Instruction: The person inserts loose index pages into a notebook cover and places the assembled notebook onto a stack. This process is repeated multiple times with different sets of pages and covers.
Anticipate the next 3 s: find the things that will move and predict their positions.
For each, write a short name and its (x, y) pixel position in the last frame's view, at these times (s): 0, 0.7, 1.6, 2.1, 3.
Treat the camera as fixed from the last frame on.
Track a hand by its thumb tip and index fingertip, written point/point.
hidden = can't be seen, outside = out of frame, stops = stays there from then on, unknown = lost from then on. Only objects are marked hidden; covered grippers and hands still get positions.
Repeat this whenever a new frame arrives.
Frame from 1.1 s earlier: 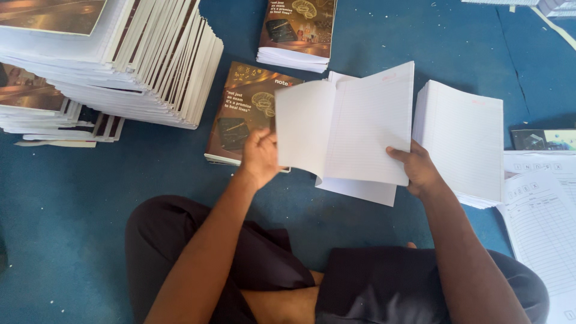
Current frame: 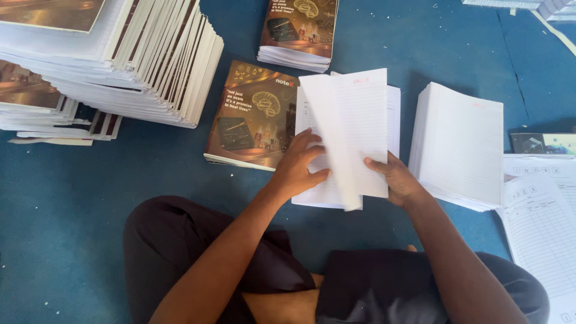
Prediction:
bunch of white ruled pages with index sheet: (344, 140) (339, 139) (334, 135) (334, 134) (330, 140)
left hand: (327, 172)/(328, 148) (299, 137)/(291, 119) (295, 133)/(286, 112) (294, 132)/(285, 111) (296, 133)/(304, 132)
right hand: (363, 158)/(370, 151) (368, 147)/(360, 147) (362, 160)/(360, 151) (359, 162)/(359, 150) (354, 168)/(353, 156)

